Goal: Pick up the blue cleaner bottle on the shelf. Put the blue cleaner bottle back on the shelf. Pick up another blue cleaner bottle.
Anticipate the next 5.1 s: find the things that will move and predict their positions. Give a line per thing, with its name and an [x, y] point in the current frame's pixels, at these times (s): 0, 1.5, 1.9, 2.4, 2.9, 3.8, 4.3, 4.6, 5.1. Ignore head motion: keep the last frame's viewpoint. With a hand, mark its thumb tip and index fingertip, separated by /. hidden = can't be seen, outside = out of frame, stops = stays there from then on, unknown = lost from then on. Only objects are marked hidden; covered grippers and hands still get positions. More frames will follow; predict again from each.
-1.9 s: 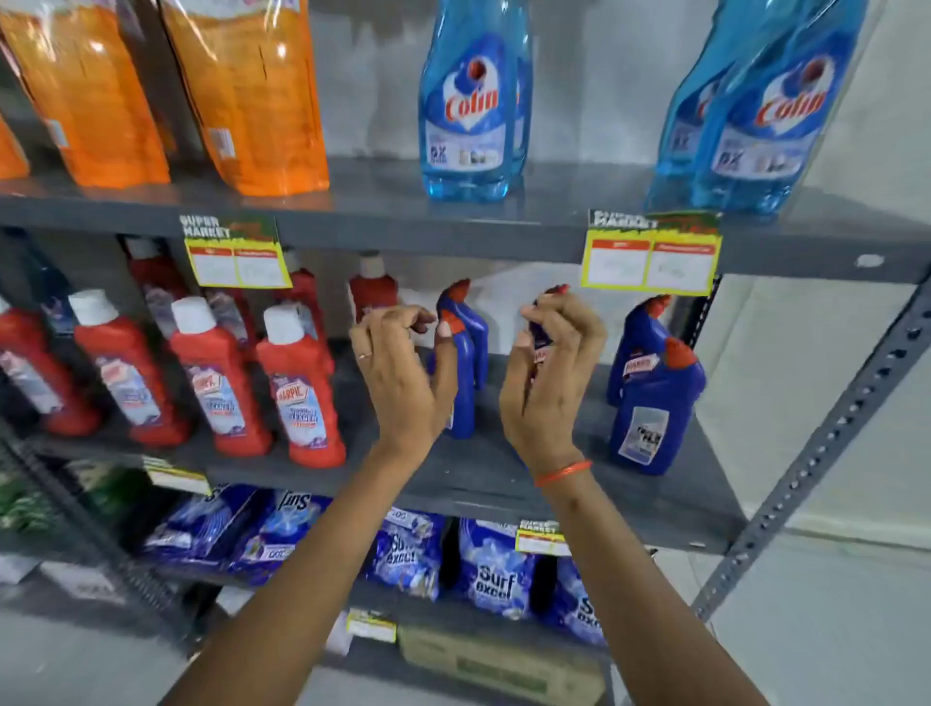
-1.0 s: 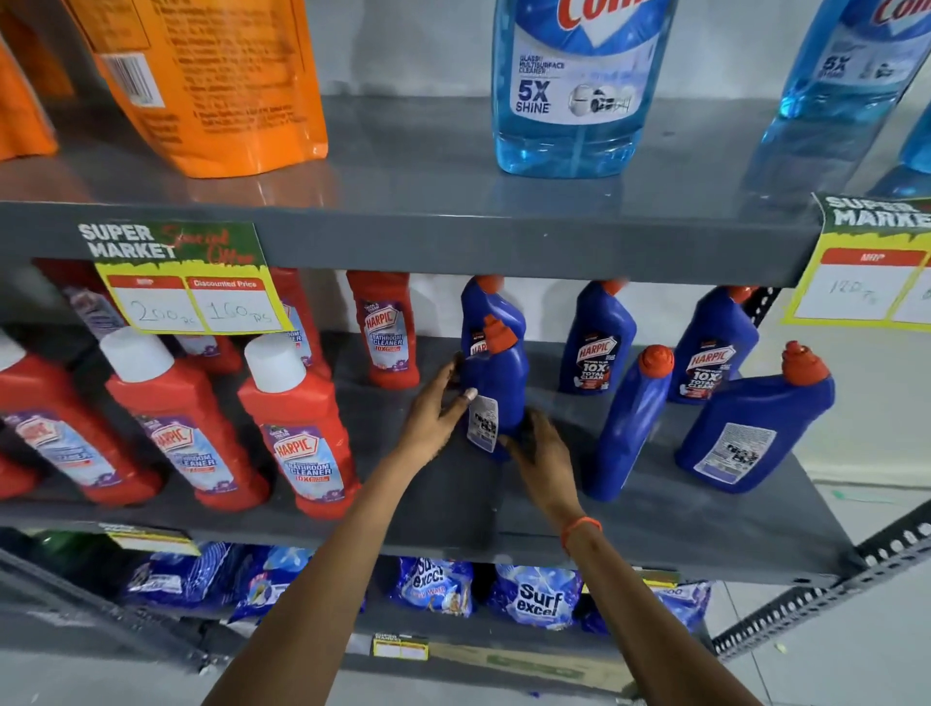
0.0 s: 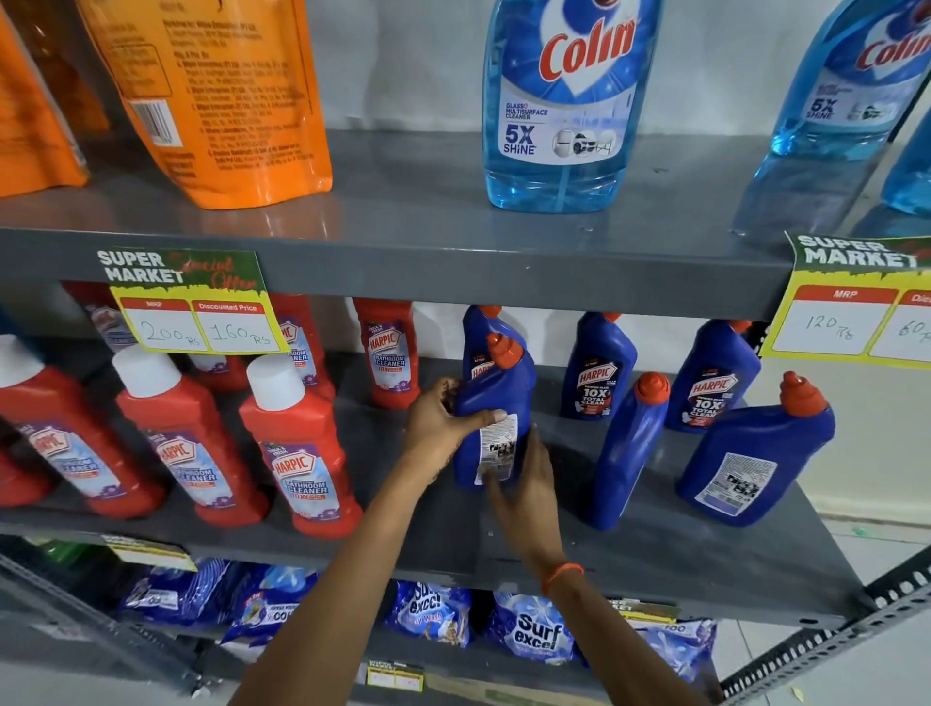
blue Harpic cleaner bottle: [628, 451] [628, 451] [628, 451] [628, 451] [622, 442] [623, 431] [632, 442] [630, 442] [643, 437]
left hand: [503, 414]/[473, 391] [496, 428]/[480, 397] [492, 426]/[476, 391] [611, 434]/[565, 397] [644, 443]/[626, 429] [635, 417]/[621, 386] [624, 430]/[656, 388] [617, 429]/[615, 370] [730, 448]/[730, 381]
right hand: [479, 474]/[523, 430] [503, 466]/[513, 416] [497, 466]/[511, 423] [633, 471]/[650, 439] [624, 492]/[639, 453] [597, 508]/[644, 466] [617, 492]/[644, 455] [622, 493]/[643, 459] [761, 499]/[806, 473]

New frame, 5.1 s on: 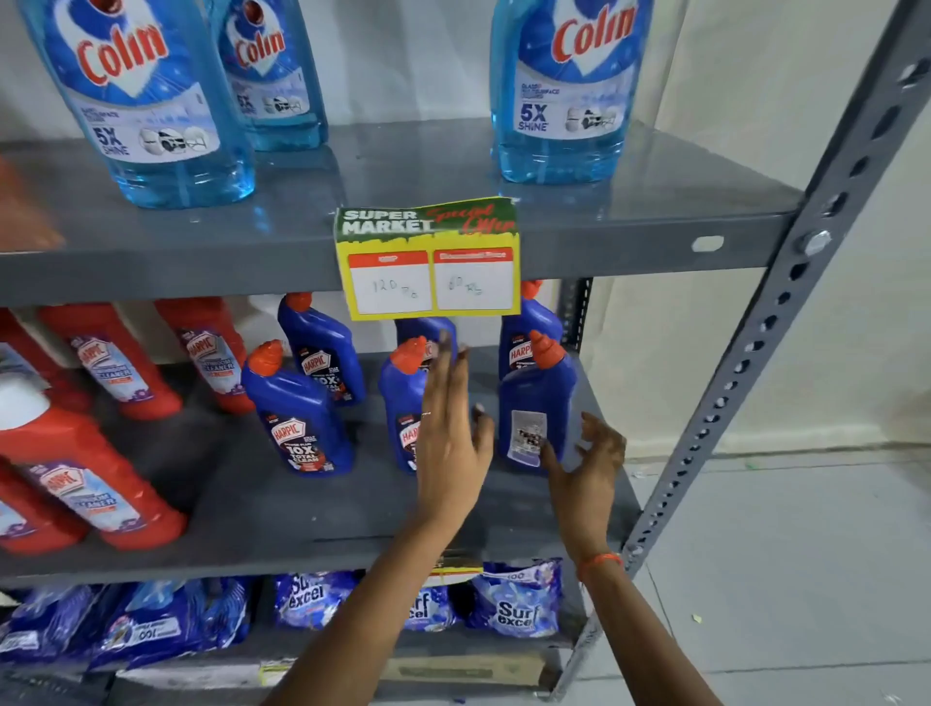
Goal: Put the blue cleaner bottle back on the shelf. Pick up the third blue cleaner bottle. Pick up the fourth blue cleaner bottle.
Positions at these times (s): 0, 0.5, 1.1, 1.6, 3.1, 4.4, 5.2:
blue Harpic cleaner bottle: [406, 408] [406, 408] [406, 408] [406, 408] [406, 408] [420, 415] [397, 459]
blue Harpic cleaner bottle: [535, 408] [539, 405] [561, 384] [542, 403] [559, 448] stops
left hand: [482, 405]/[461, 345] [548, 414]/[534, 370] [542, 365]/[545, 352] [553, 389]/[530, 373] [542, 497]/[524, 468] [408, 469]/[398, 442] [372, 472]/[330, 422]
right hand: [540, 447]/[576, 419] [541, 449]/[563, 420] [534, 449]/[568, 396] [550, 438]/[559, 413] [559, 516]/[592, 486] [425, 442]/[438, 435] [400, 454]/[448, 415]

